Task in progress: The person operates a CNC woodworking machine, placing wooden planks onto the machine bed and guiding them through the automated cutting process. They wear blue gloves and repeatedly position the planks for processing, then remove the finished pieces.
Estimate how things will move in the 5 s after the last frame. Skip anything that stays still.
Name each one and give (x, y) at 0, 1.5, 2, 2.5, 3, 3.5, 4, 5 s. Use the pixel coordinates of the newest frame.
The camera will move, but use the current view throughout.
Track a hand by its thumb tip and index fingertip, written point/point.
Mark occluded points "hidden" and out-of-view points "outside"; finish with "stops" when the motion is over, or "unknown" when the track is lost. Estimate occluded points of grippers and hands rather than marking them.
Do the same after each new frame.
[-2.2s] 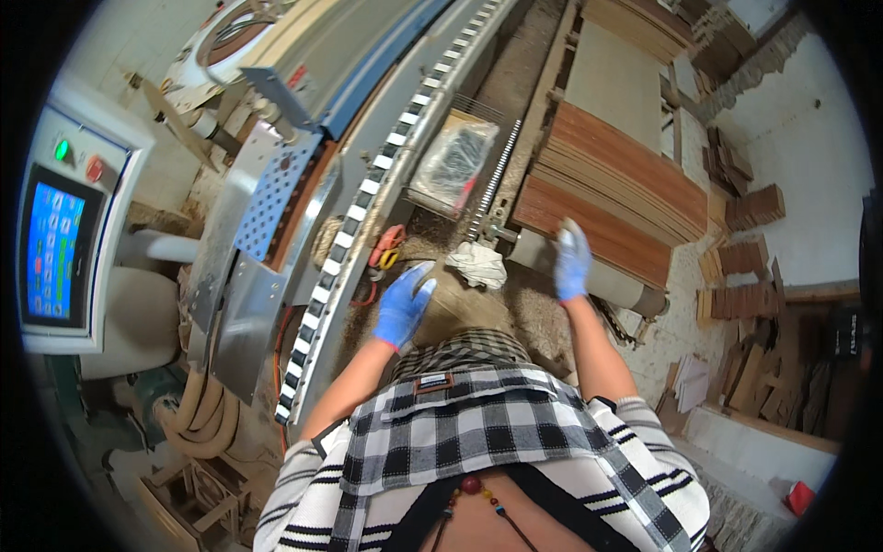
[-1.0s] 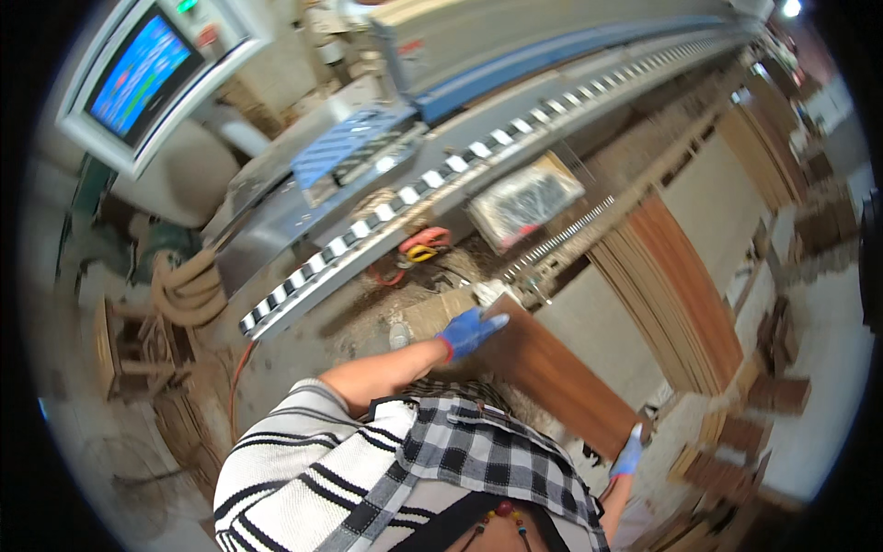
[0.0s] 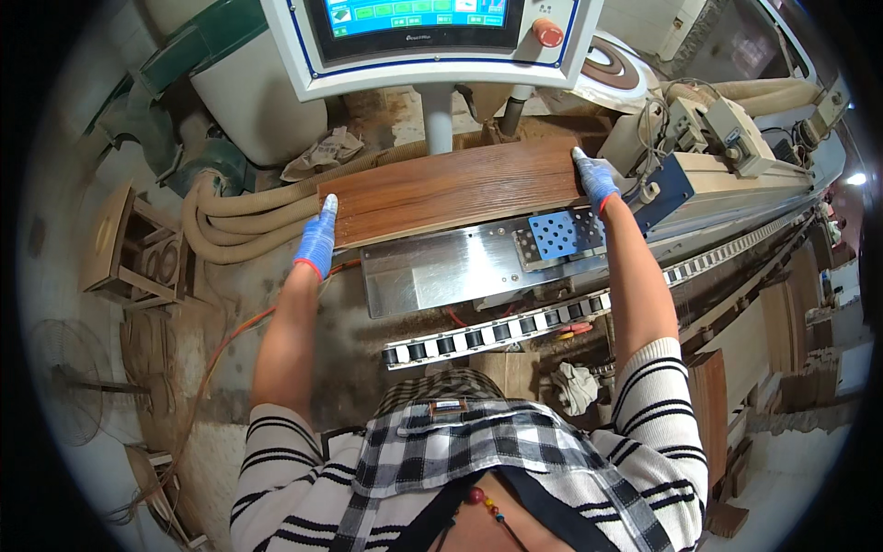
small stack of brown wooden planks: (448, 190) (501, 202) stops
brown wooden plank: hidden (493, 283) (526, 274) (588, 259) (654, 264) (654, 264) hidden hidden
brown wooden plank: hidden hidden hidden hidden (488, 185) (490, 196) (477, 297) (491, 267)
left hand: (330, 194)/(338, 213) (373, 306)/(348, 272) (408, 293)/(383, 264) (486, 276)/(467, 244) (473, 209)/(465, 163) (455, 213)/(460, 176) (361, 294)/(383, 264) (479, 279)/(475, 250)
right hand: (575, 148)/(572, 162) (615, 292)/(619, 278) (651, 276)/(646, 286) (642, 278)/(645, 292) stops

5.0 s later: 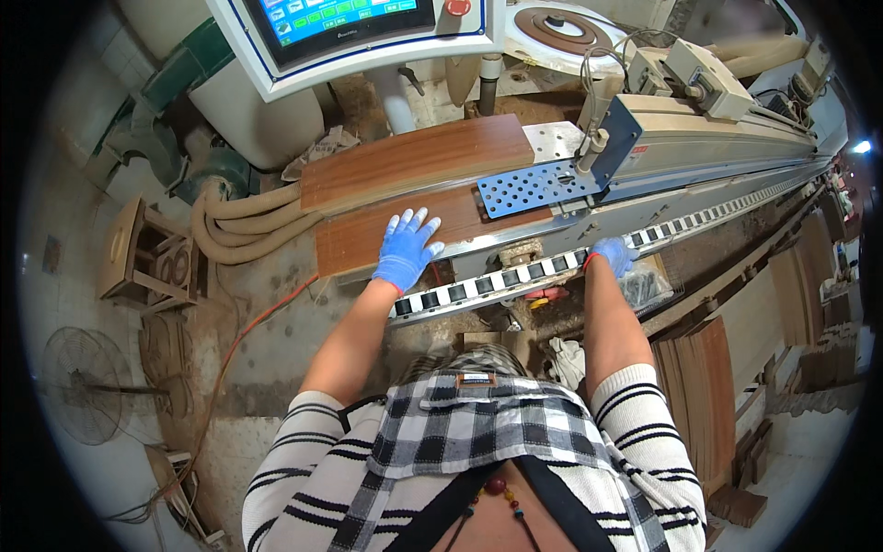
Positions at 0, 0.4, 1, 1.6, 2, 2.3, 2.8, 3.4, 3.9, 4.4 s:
brown wooden plank: (428, 225) (432, 223) (445, 223) (458, 220) (489, 211) (512, 203) (576, 206) (576, 206) hidden hidden
brown wooden plank: hidden hidden hidden hidden hidden hidden (415, 149) (356, 200) (404, 264) (434, 226)
left hand: (441, 247)/(436, 220) (373, 262)/(352, 233) (353, 270)/(334, 246) (364, 266)/(344, 242) (406, 255)/(385, 231) (440, 243)/(421, 220) (396, 192)/(384, 157) (309, 236)/(317, 207) (363, 291)/(365, 263) (408, 254)/(398, 227)

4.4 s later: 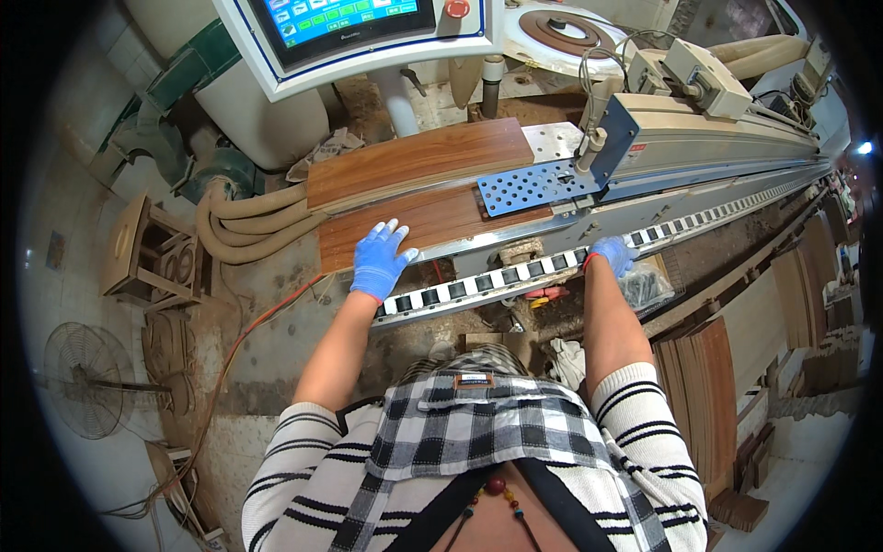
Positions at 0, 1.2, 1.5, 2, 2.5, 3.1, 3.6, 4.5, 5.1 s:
brown wooden plank: (433, 221) (447, 218) (450, 218) (475, 213) (505, 203) (558, 197) (558, 197) hidden hidden
brown wooden plank: hidden hidden hidden hidden hidden (405, 140) (388, 170) (419, 249) (436, 216)
left hand: (409, 253)/(400, 225) (352, 268)/(332, 248) (353, 268)/(333, 247) (381, 261)/(361, 239) (427, 249)/(408, 226) (406, 191)/(390, 157) (368, 205)/(370, 179) (395, 276)/(394, 247) (391, 259)/(371, 231)

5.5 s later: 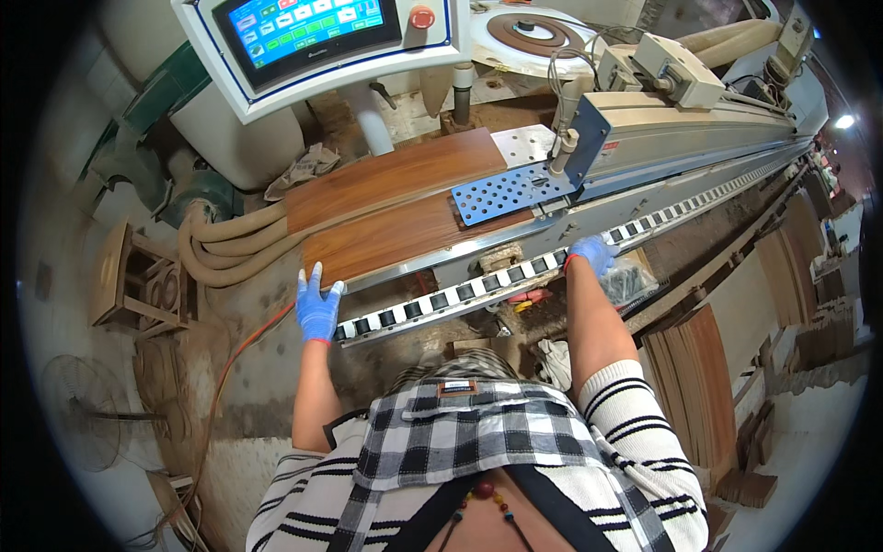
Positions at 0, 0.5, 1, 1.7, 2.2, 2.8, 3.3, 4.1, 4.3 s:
brown wooden plank: (415, 235) (425, 234) (425, 233) (471, 219) (496, 204) (496, 204) hidden hidden hidden
brown wooden plank: hidden hidden hidden hidden hidden (379, 188) (371, 193) (329, 222) (326, 300)
left hand: (340, 285)/(317, 264) (338, 285)/(315, 265) (337, 285)/(315, 265) (383, 271)/(361, 249) (403, 228)/(392, 204) (370, 225)/(358, 191) (362, 221)/(350, 194) (310, 248)/(307, 227) (300, 332)/(296, 307)

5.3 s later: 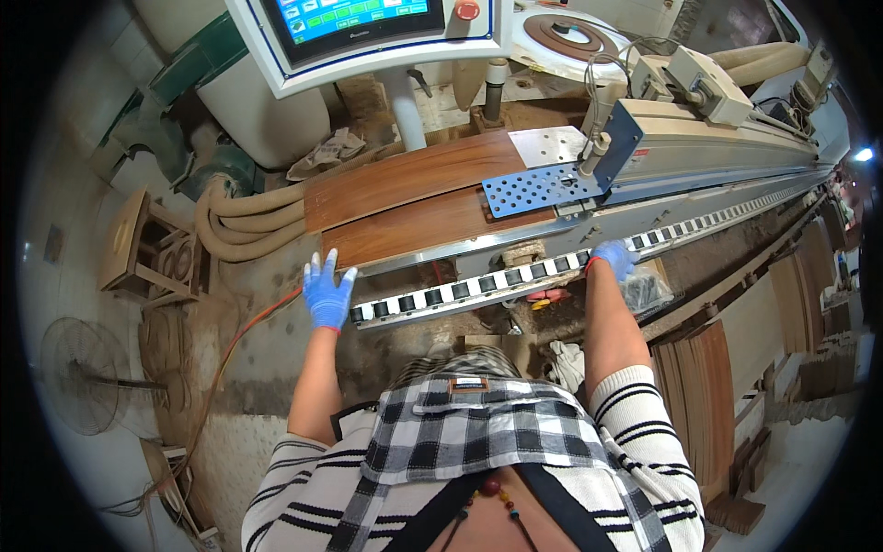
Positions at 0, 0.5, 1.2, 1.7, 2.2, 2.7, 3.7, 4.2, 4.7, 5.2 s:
brown wooden plank: (436, 224) (450, 225) (478, 219) (511, 207) (567, 206) (567, 206) hidden hidden hidden hidden
brown wooden plank: (413, 177) (413, 177) (413, 177) (413, 177) (413, 174) (379, 219) (434, 221) (434, 220) (432, 226) (431, 229)
left hand: (355, 271)/(334, 250) (346, 267)/(330, 252) (375, 262)/(359, 245) (432, 245)/(420, 230) (387, 208)/(393, 179) (342, 256)/(348, 228) (385, 260)/(368, 230) (348, 269)/(324, 246) stops

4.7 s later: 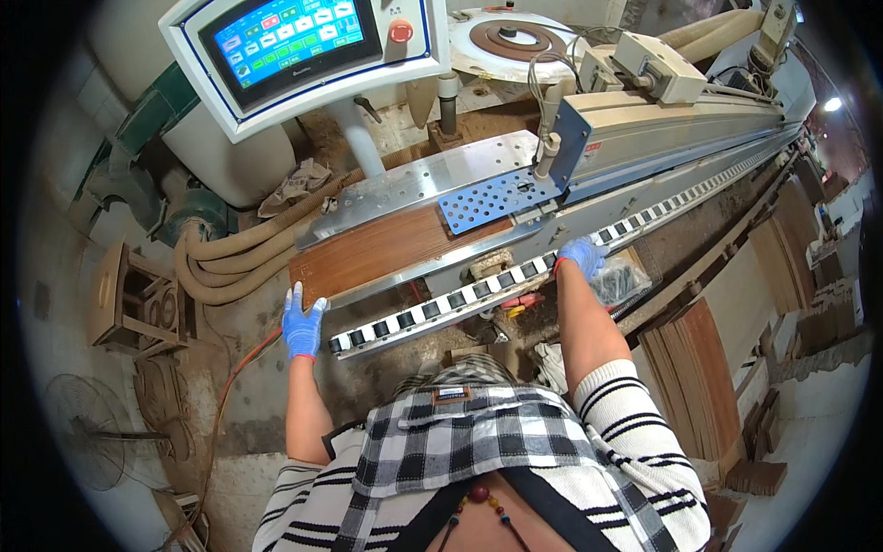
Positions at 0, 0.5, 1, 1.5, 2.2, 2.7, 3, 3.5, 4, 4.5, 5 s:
brown wooden plank: (397, 250) (396, 252) (395, 251) (399, 248) (453, 232) (500, 213) (500, 213) hidden hidden hidden hidden
thick stack of brown wooden planks: (701, 377) (701, 377) (701, 377) (701, 377) (701, 377) (701, 377) (701, 377) (697, 377) (692, 386) (645, 423) (458, 290)
left hand: (322, 302)/(297, 282) (321, 302)/(296, 283) (319, 302)/(296, 285) (325, 302)/(305, 282) (402, 270)/(376, 249) (556, 344)/(563, 323) (660, 304)/(648, 302) (690, 314)/(673, 319) (681, 332)/(669, 335) (620, 380)/(602, 362) (297, 305)/(316, 289)
right hand: (591, 236)/(599, 251) (589, 239)/(603, 251) (586, 239)/(602, 252) (587, 239)/(603, 252) (589, 242)/(605, 253) (662, 384)/(664, 374) (713, 476)/(711, 475) (729, 443)/(718, 436) (728, 448)/(718, 440) (706, 485)/(697, 471) (638, 268)/(617, 257)

